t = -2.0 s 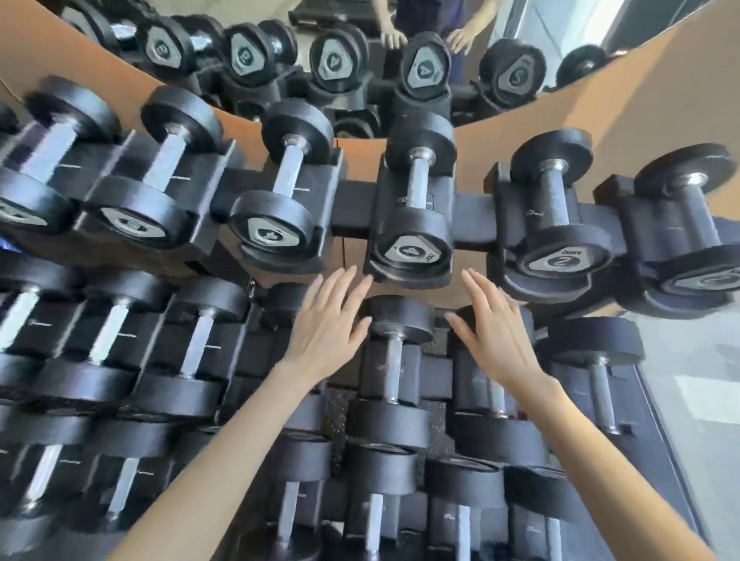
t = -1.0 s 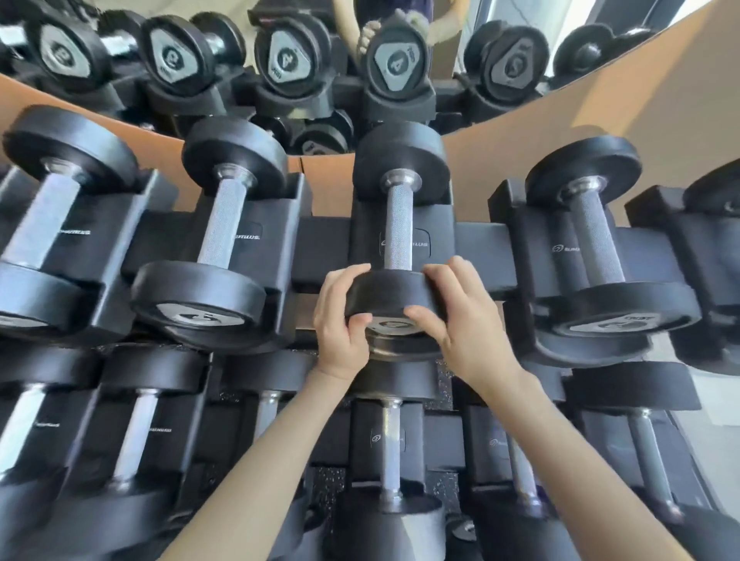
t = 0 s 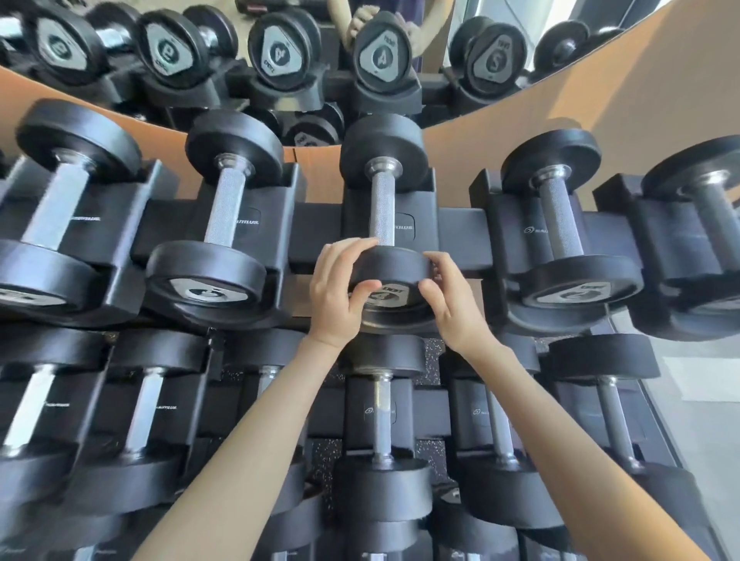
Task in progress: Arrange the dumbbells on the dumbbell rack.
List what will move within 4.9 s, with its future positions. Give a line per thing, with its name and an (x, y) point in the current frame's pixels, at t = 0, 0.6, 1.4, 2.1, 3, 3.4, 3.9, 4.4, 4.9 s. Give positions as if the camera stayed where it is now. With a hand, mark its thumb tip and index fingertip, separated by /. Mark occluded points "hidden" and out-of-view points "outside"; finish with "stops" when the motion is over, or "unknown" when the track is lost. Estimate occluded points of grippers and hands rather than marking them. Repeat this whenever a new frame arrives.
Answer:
black 4 kg dumbbell: (224, 212) (224, 212) (224, 212) (224, 212) (209, 200) (205, 204) (205, 204) (184, 204) (193, 199)
left hand: (373, 264)/(369, 236) (359, 274)/(361, 247) (261, 534)/(248, 458) (125, 496)/(122, 427) (210, 266)/(213, 231) (163, 274)/(169, 243) (201, 259)/(213, 238) (125, 260)/(168, 243) (223, 265)/(226, 238)
right hand: (415, 276)/(413, 261) (413, 271)/(423, 250) (393, 506)/(408, 426) (257, 478)/(279, 411) (228, 278)/(253, 249) (158, 262)/(206, 235) (242, 284)/(248, 252) (151, 270)/(203, 236) (255, 282)/(249, 260)

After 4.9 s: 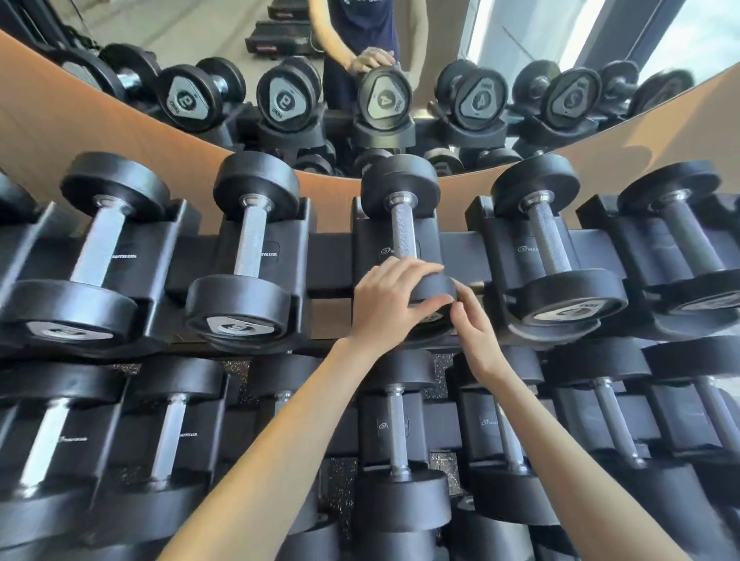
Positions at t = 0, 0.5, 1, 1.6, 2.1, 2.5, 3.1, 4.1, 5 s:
left hand: (449, 290)/(435, 267) (358, 293)/(366, 268) (411, 294)/(400, 269) (382, 282)/(370, 273) (390, 284)/(375, 280) (398, 289)/(383, 283) (335, 380)/(316, 339) (189, 342)/(182, 293) (181, 306)/(186, 268)
right hand: (447, 304)/(438, 285) (382, 297)/(402, 262) (448, 303)/(437, 280) (403, 295)/(412, 270) (405, 293)/(419, 268) (418, 292)/(430, 269) (431, 359)/(446, 301) (256, 359)/(275, 308) (213, 311)/(239, 268)

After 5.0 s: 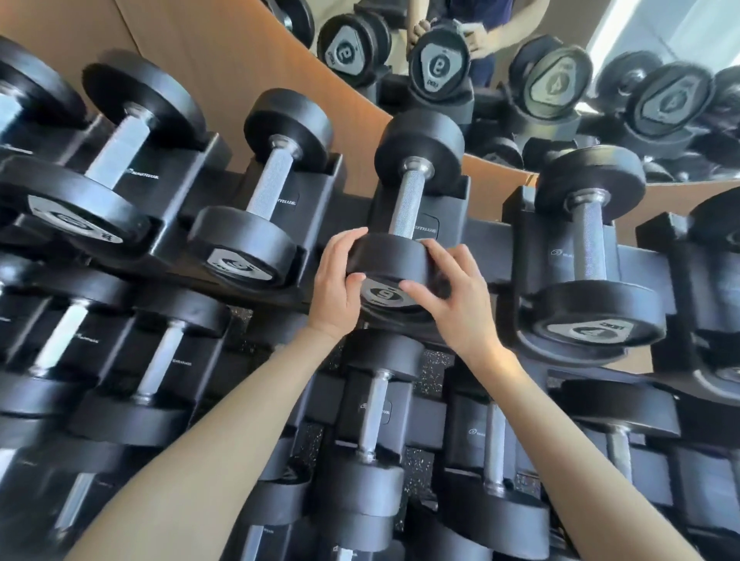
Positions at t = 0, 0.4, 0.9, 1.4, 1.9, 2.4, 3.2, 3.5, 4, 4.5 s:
black 6 kg dumbbell: (407, 208) (412, 206) (417, 210) (406, 208) (421, 215) (408, 209) (417, 212) (406, 209) (417, 213) (417, 213)
left hand: (352, 266)/(361, 228) (347, 276)/(353, 244) (437, 277)/(426, 241) (349, 243)/(371, 231) (388, 272)/(395, 235) (353, 259)/(369, 235) (400, 261)/(400, 237) (361, 256)/(376, 239) (362, 273)/(367, 233) (206, 451)/(205, 365)
right hand: (398, 280)/(420, 240) (378, 275)/(398, 232) (440, 300)/(443, 267) (384, 277)/(417, 242) (436, 302)/(443, 252) (394, 273)/(411, 241) (435, 288)/(437, 248) (409, 270)/(417, 232) (404, 306)/(439, 255) (313, 455)/(336, 377)

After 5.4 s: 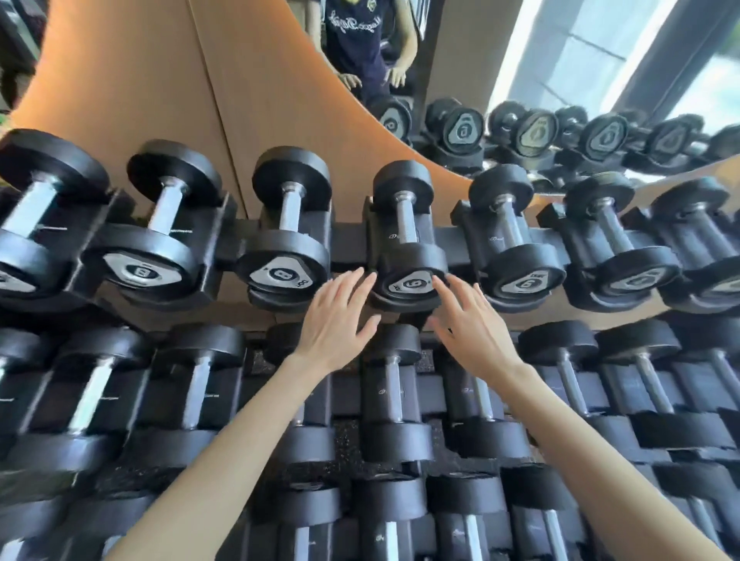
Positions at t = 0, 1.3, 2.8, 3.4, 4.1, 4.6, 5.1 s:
left hand: (373, 313)/(367, 275) (407, 270)/(397, 242) (424, 258)/(411, 240) (393, 257)/(397, 246) (384, 247)/(390, 242) (353, 314)/(347, 278) (262, 338)/(261, 295)
right hand: (434, 317)/(438, 277) (420, 264)/(426, 245) (449, 255)/(437, 257) (436, 260)/(434, 249) (438, 247)/(428, 243) (424, 273)/(434, 237) (351, 334)/(355, 289)

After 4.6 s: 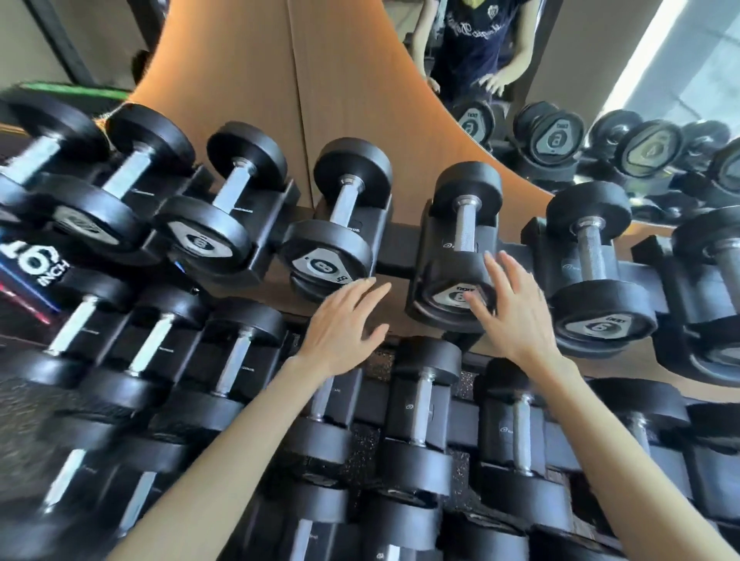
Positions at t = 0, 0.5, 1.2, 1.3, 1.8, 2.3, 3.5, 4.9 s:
left hand: (383, 322)/(384, 283) (287, 328)/(294, 284) (318, 252)/(323, 214) (334, 247)/(334, 218) (308, 229)/(314, 217) (285, 247)/(292, 227) (279, 227)/(297, 226) (243, 278)/(246, 244)
right hand: (470, 292)/(490, 254) (376, 342)/(390, 296) (345, 266)/(368, 242) (354, 256)/(368, 239) (332, 243)/(346, 248) (281, 230)/(330, 225) (298, 230)/(336, 235) (323, 272)/(347, 236)

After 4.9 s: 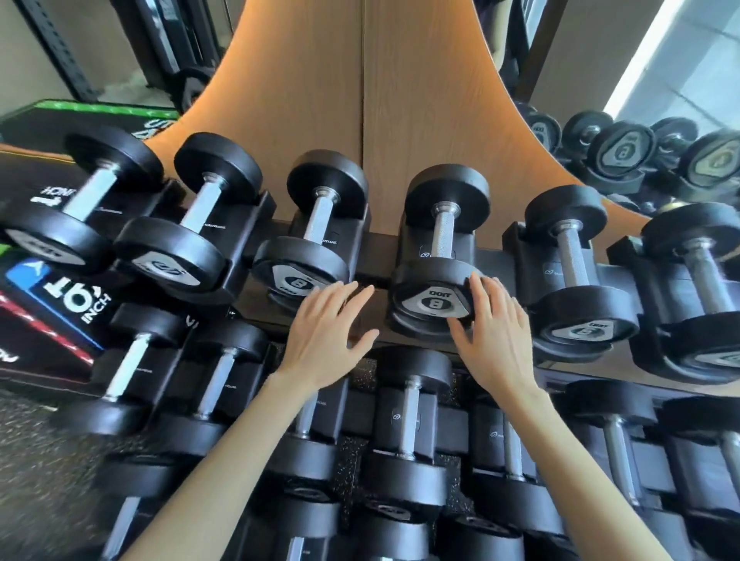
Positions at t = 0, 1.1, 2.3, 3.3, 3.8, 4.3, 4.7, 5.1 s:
left hand: (372, 327)/(365, 288) (221, 308)/(232, 263) (268, 247)/(274, 240) (275, 246)/(285, 236) (267, 276)/(276, 270) (310, 264)/(319, 241) (273, 246)/(281, 240) (258, 263)/(273, 257)
right hand: (454, 316)/(478, 276) (288, 323)/(313, 276) (294, 261)/(321, 238) (303, 264)/(323, 260) (271, 251)/(305, 229) (326, 278)/(333, 268) (295, 265)/(321, 258) (261, 255)/(301, 238)

